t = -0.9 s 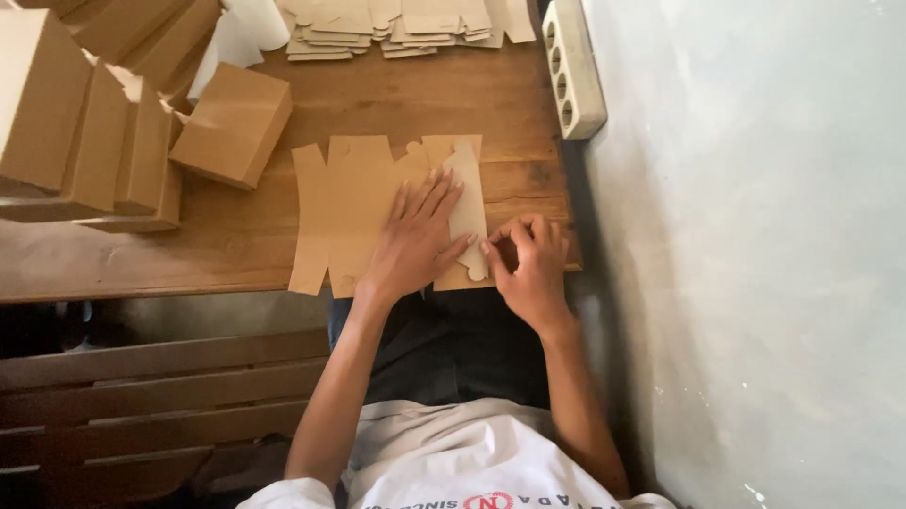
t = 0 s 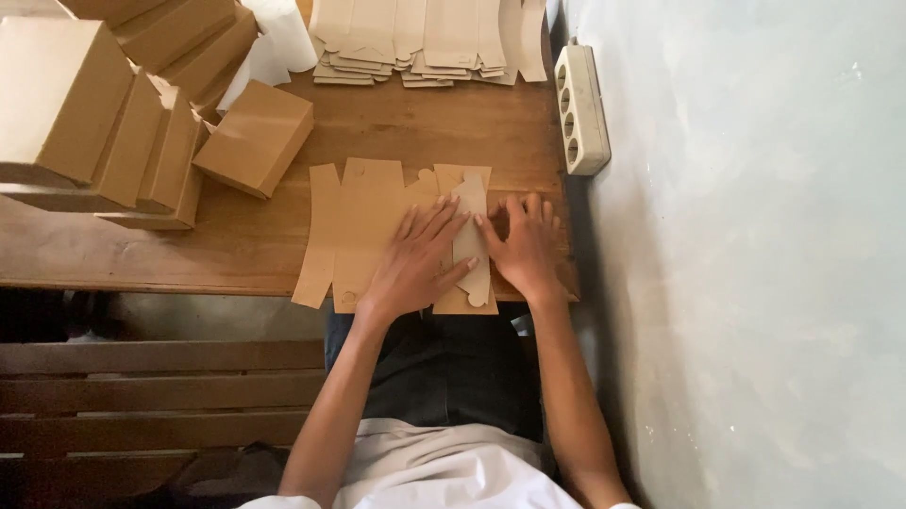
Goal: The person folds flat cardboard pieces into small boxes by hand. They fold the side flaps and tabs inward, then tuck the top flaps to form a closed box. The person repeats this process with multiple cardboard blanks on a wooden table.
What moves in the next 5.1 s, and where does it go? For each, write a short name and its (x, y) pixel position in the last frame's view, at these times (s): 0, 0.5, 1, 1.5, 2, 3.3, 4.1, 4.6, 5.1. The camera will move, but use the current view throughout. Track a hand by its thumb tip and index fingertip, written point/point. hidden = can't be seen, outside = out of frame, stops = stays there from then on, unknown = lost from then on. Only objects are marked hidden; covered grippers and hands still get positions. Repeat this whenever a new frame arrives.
left hand: (474, 262)/(468, 215) (473, 265)/(468, 215) (463, 257)/(469, 216) (456, 259)/(467, 219) (458, 258)/(467, 218) stops
right hand: (479, 217)/(495, 220) (482, 271)/(499, 269) (485, 211)/(503, 215) (484, 237)/(503, 232) (477, 256)/(499, 252) (478, 254)/(501, 252) (480, 241)/(500, 235) (479, 259)/(501, 258) (484, 198)/(502, 198)

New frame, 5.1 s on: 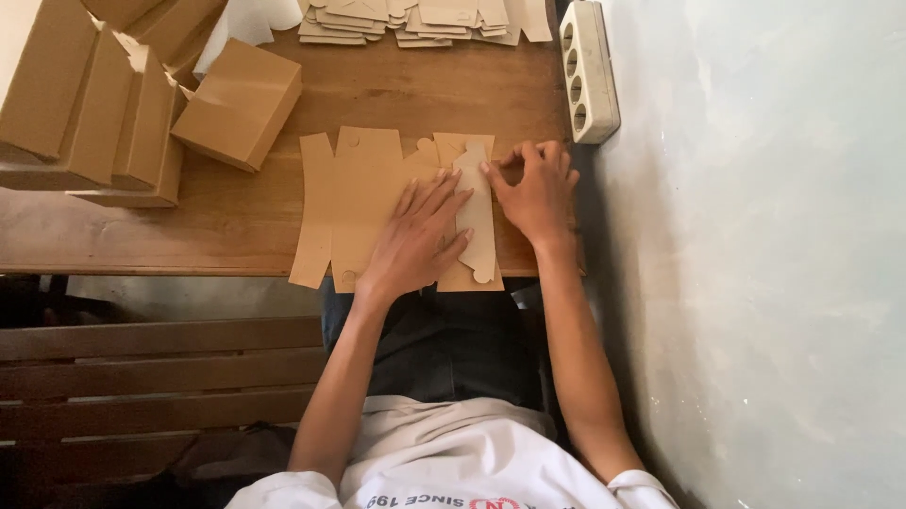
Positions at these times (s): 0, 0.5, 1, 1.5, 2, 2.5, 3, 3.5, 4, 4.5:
flat brown cardboard box blank: (398, 209) (397, 208) (398, 209) (399, 209) (398, 210) (395, 208) (387, 202) (433, 138) (445, 150) (454, 143)
left hand: (469, 232)/(473, 191) (468, 233)/(472, 191) (469, 232)/(473, 191) (469, 231)/(473, 191) (468, 233)/(472, 193) (519, 470)/(551, 442) (706, 371)/(659, 369) (649, 282)/(603, 326) (584, 279)/(556, 328) (525, 267)/(535, 212)
right hand: (488, 168)/(507, 168) (488, 235)/(505, 226) (488, 198)/(508, 195) (485, 186)/(506, 177) (485, 239)/(504, 224) (490, 240)/(450, 210) (504, 217)/(506, 213) (509, 191)/(533, 171) (479, 239)/(502, 227) (531, 209)/(556, 177)

